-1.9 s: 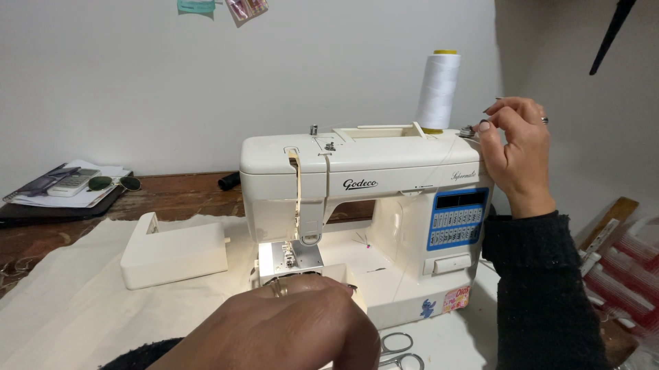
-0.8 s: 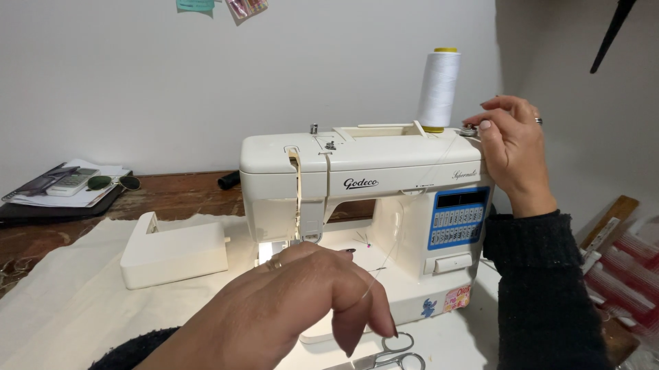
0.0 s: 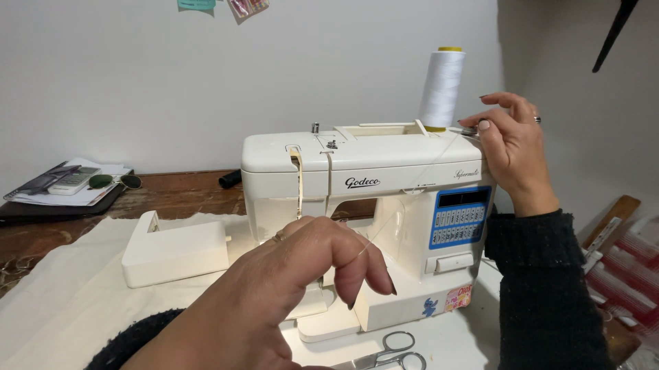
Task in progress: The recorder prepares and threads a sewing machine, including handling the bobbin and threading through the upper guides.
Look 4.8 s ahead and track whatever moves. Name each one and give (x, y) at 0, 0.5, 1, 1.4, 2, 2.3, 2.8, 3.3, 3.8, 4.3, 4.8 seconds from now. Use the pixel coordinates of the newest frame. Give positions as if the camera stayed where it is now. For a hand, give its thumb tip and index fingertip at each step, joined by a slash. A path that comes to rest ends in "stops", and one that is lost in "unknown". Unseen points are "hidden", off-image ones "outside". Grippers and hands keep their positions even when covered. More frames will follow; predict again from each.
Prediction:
white thread strand: (410, 192) (408, 194) (407, 193) (410, 193) (408, 193) (410, 198) (410, 194) (408, 196) (410, 203) (407, 209) (406, 210)
left hand: outside/(348, 291) outside/(348, 291) outside/(350, 293) outside/(344, 289) outside/(350, 292) outside/(361, 303) outside/(357, 293) outside/(356, 298) (338, 365)/(351, 312) outside/(354, 333) outside/(353, 329)

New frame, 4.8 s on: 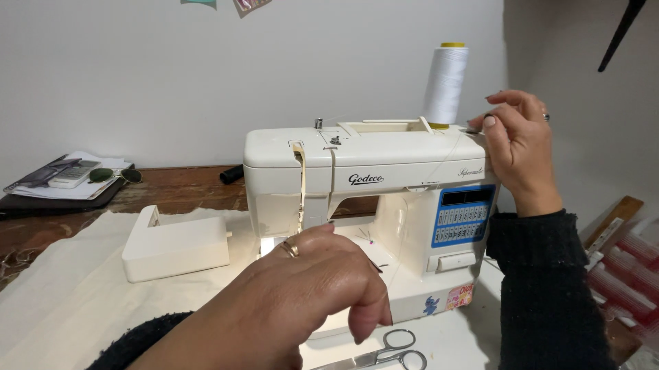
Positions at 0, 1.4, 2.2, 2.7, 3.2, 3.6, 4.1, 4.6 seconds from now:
white thread strand: (414, 206) (414, 204) (415, 204) (413, 204) (413, 199) (408, 176) (394, 152) (391, 170)
left hand: (363, 366)/(360, 324) (379, 363)/(363, 339) (391, 359)/(355, 325) (390, 364)/(352, 325) outside/(348, 310) outside/(336, 272) (362, 294)/(301, 215) (342, 251)/(271, 224)

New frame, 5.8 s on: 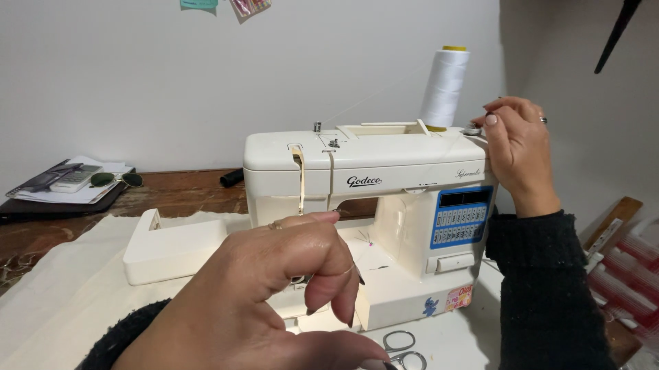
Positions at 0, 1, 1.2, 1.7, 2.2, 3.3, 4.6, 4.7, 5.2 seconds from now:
left hand: (379, 359)/(320, 312) (384, 364)/(300, 289) (386, 368)/(302, 287) outside/(309, 294) outside/(310, 292) outside/(309, 290) (373, 369)/(306, 293) stops

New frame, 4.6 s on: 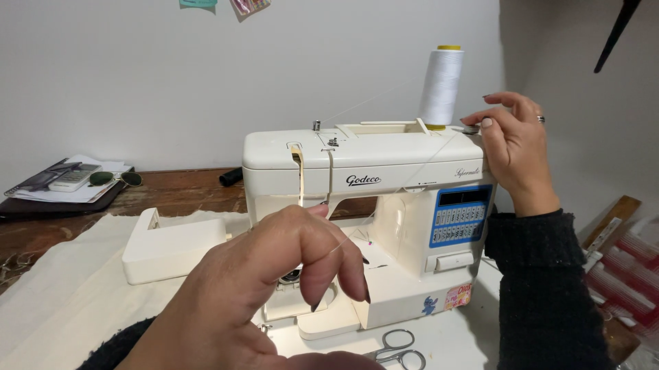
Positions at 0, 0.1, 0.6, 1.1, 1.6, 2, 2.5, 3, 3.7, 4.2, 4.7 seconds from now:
white thread strand: (401, 188) (400, 189) (399, 191) (398, 195) (404, 203) (403, 215) (426, 231) (419, 232) (404, 221) stops
left hand: outside/(302, 294) outside/(304, 295) outside/(305, 298) (369, 363)/(309, 307) outside/(315, 317) outside/(328, 338) (348, 347)/(346, 365) (359, 353)/(343, 369) (361, 345)/(317, 362) unknown

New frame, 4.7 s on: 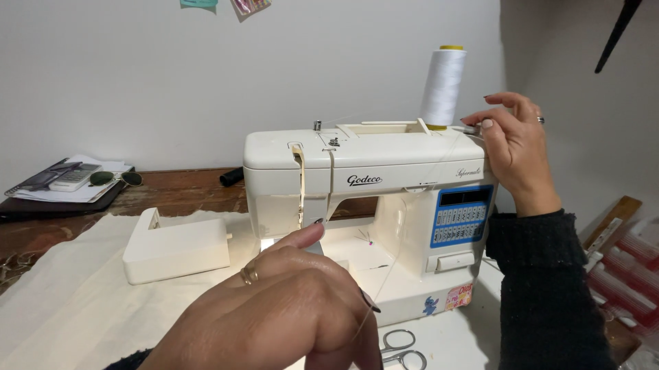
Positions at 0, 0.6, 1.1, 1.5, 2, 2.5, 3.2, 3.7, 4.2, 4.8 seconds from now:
left hand: outside (368, 351)/(310, 349) (341, 311)/(312, 344) (361, 331)/(322, 340) (385, 363)/(325, 354) (387, 359)/(328, 352) outside/(326, 367) (386, 368)/(330, 355) (377, 359)/(327, 353) (368, 348)/(319, 350)

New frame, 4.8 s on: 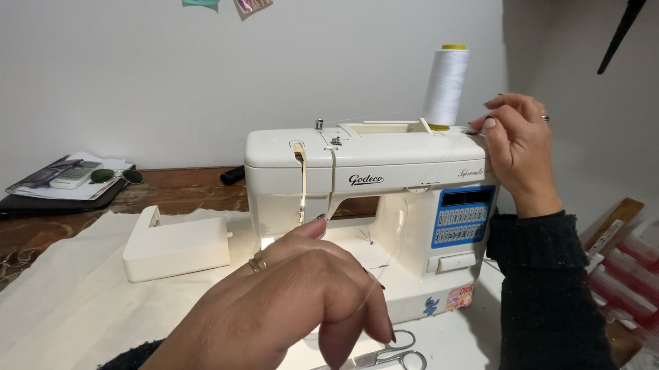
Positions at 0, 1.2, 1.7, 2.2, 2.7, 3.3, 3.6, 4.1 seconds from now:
white thread strand: (408, 216) (410, 204) (410, 209) (410, 214) (423, 218) (423, 214) (423, 210) (419, 200)
left hand: (374, 345)/(324, 346) (368, 347)/(331, 316) (383, 358)/(353, 320) (381, 357)/(364, 328) (398, 364)/(375, 349) (396, 362)/(373, 338) (390, 361)/(377, 325) (378, 353)/(369, 309)

